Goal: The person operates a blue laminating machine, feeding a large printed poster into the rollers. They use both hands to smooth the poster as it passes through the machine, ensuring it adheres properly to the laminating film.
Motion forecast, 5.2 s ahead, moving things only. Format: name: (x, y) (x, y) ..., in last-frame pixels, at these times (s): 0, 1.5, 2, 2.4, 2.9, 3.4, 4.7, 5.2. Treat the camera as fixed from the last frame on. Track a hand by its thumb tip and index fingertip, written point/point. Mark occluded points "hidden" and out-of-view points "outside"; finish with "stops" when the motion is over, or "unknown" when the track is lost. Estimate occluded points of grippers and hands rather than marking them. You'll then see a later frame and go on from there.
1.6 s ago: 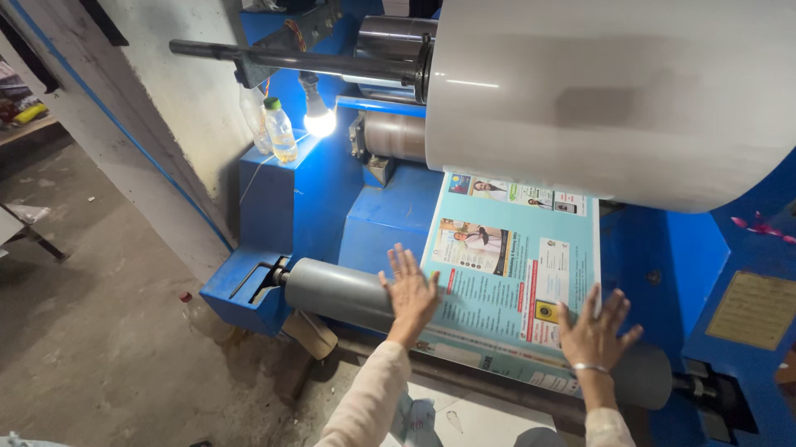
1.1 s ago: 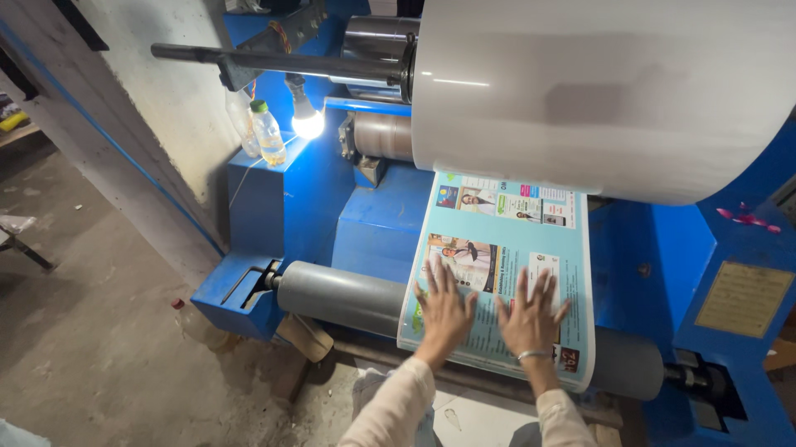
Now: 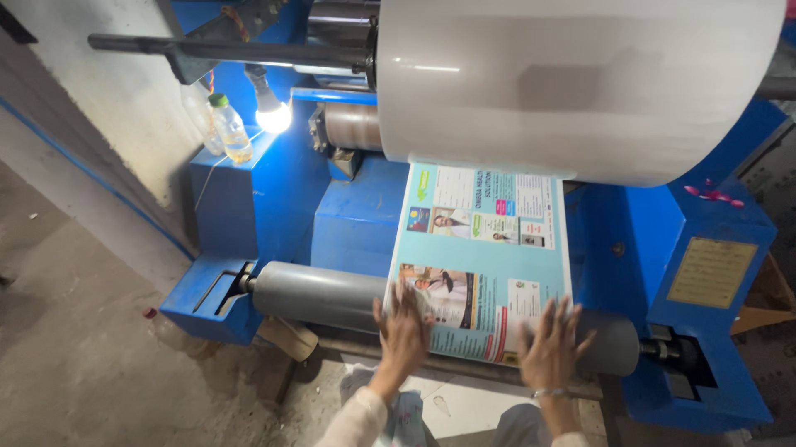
left hand: (430, 314)/(410, 284) (436, 319)/(411, 287) (416, 280)/(382, 258) (465, 314)/(444, 283) (445, 325)/(416, 293) (403, 278)/(369, 259) (401, 274)/(369, 260) (433, 283)/(404, 261)
right hand: (521, 323)/(554, 296) (512, 330)/(542, 298) (525, 297)/(558, 273) (469, 310)/(494, 281) (506, 328)/(548, 302) (541, 300)/(585, 284) (543, 297)/(588, 282) (497, 300)/(536, 275)

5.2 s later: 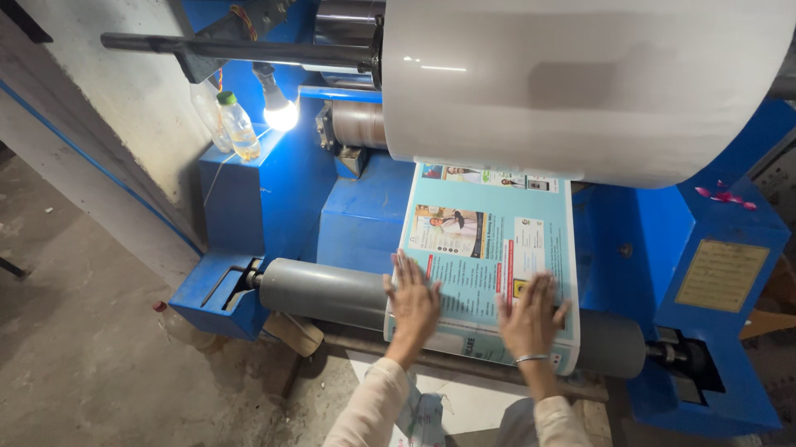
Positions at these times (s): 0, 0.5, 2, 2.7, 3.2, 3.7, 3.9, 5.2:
left hand: (437, 280)/(409, 258) (474, 326)/(469, 296) (455, 297)/(442, 266) (441, 286)/(419, 257) (473, 324)/(472, 292) (448, 329)/(434, 295) (472, 325)/(463, 291) (464, 330)/(453, 296)
right hand: (501, 298)/(540, 274) (472, 324)/(489, 292) (501, 306)/(515, 277) (516, 303)/(527, 276) (472, 323)/(481, 292) (505, 338)/(531, 306) (478, 321)/(496, 288) (476, 327)/(488, 295)

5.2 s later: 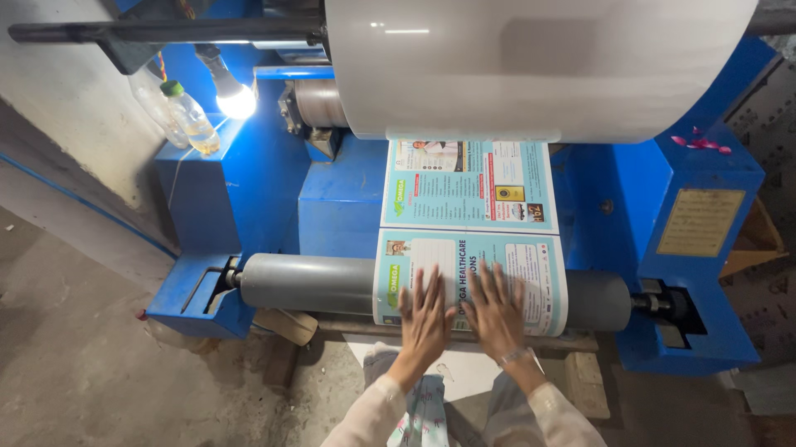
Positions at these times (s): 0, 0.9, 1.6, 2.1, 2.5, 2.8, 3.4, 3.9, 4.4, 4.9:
left hand: (452, 307)/(437, 275) (456, 286)/(449, 255) (461, 297)/(454, 268) (393, 240)/(364, 221) (446, 259)/(431, 226) (396, 234)/(372, 208) (403, 230)/(380, 206) (466, 291)/(452, 254) (390, 228)/(366, 204) (432, 260)/(410, 224)
right hand: (464, 304)/(473, 269) (469, 279)/(473, 249) (461, 296)/(465, 262) (520, 255)/(554, 230) (466, 263)/(480, 226) (522, 248)/(551, 216) (508, 238)/(534, 208) (459, 284)/(466, 245) (525, 239)/(551, 209) (471, 272)/(484, 236)

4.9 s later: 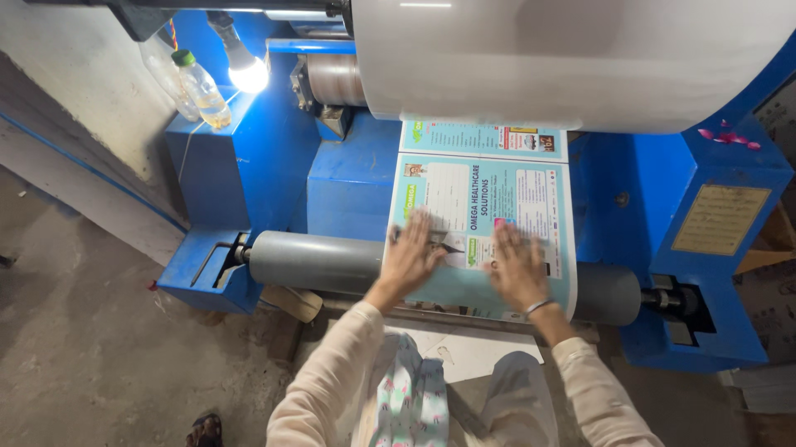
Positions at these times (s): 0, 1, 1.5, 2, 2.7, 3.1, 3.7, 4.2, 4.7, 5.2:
left hand: (445, 248)/(425, 211) (463, 248)/(449, 216) (421, 230)/(400, 205) (446, 247)/(430, 215) (417, 243)/(398, 216) (471, 271)/(459, 239) (466, 281)/(457, 250) (456, 283)/(438, 247) (408, 268)/(385, 239) (388, 254)/(362, 228)
right hand: (484, 262)/(499, 226) (493, 262)/(513, 228) (535, 247)/(563, 218) (516, 254)/(530, 224) (538, 256)/(559, 228) (474, 273)/(484, 240) (470, 277)/(483, 245) (491, 279)/(506, 245) (532, 278)/(561, 247) (557, 262)/(591, 237)

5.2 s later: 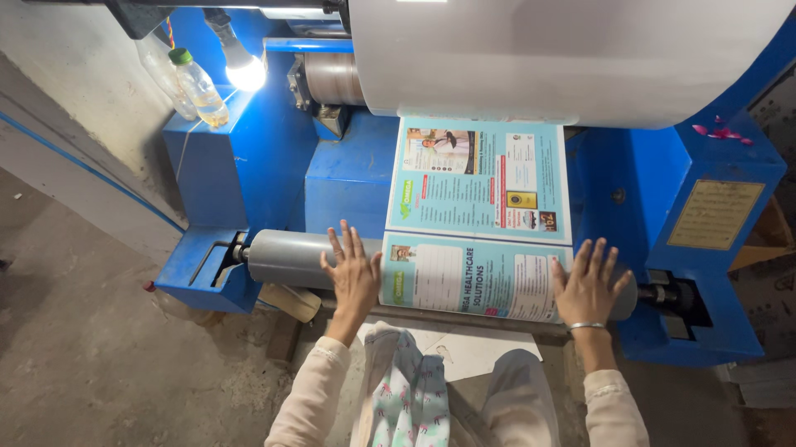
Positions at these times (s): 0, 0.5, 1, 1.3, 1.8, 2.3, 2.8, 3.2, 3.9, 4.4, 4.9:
left hand: (383, 252)/(357, 227) (396, 252)/(375, 227) (422, 258)/(404, 228) (426, 275)/(404, 240) (390, 244)/(365, 221) (399, 212)/(375, 195) (413, 223)/(393, 199) (473, 263)/(462, 226) (419, 233)/(402, 203) (444, 250)/(433, 217) (457, 256)/(446, 223)
right hand: (550, 258)/(583, 233) (536, 262)/(557, 234) (509, 264)/(528, 232) (501, 273)/(527, 242) (549, 256)/(580, 230) (538, 225)/(558, 202) (526, 236)/(539, 208) (463, 273)/(470, 228) (522, 242)/(538, 212) (493, 249)/(513, 216) (477, 262)/(494, 228)

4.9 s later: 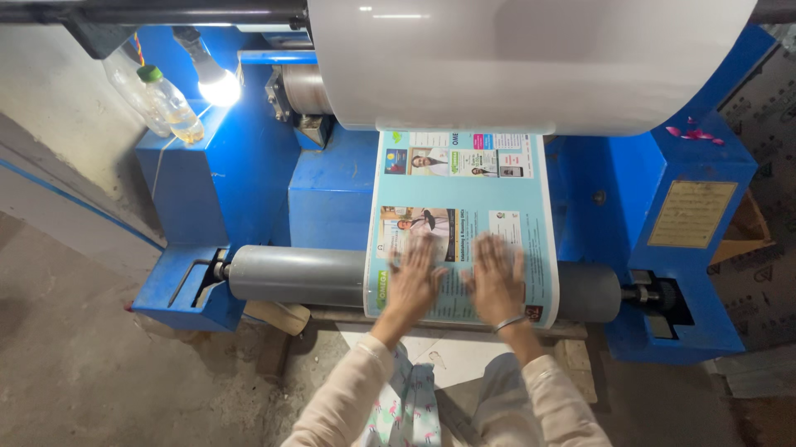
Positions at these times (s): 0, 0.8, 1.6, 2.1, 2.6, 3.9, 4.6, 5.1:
left hand: (442, 267)/(430, 234) (379, 252)/(352, 225) (452, 285)/(443, 259) (445, 283)/(426, 255) (383, 228)/(350, 212) (434, 259)/(414, 230) (425, 234)/(410, 206) (447, 274)/(434, 244)
right hand: (462, 271)/(478, 237) (526, 261)/(554, 235) (458, 289)/(461, 257) (460, 288)/(472, 257) (518, 239)/(543, 217) (482, 267)/(498, 236) (479, 238)/(496, 209) (451, 279)/(456, 245)

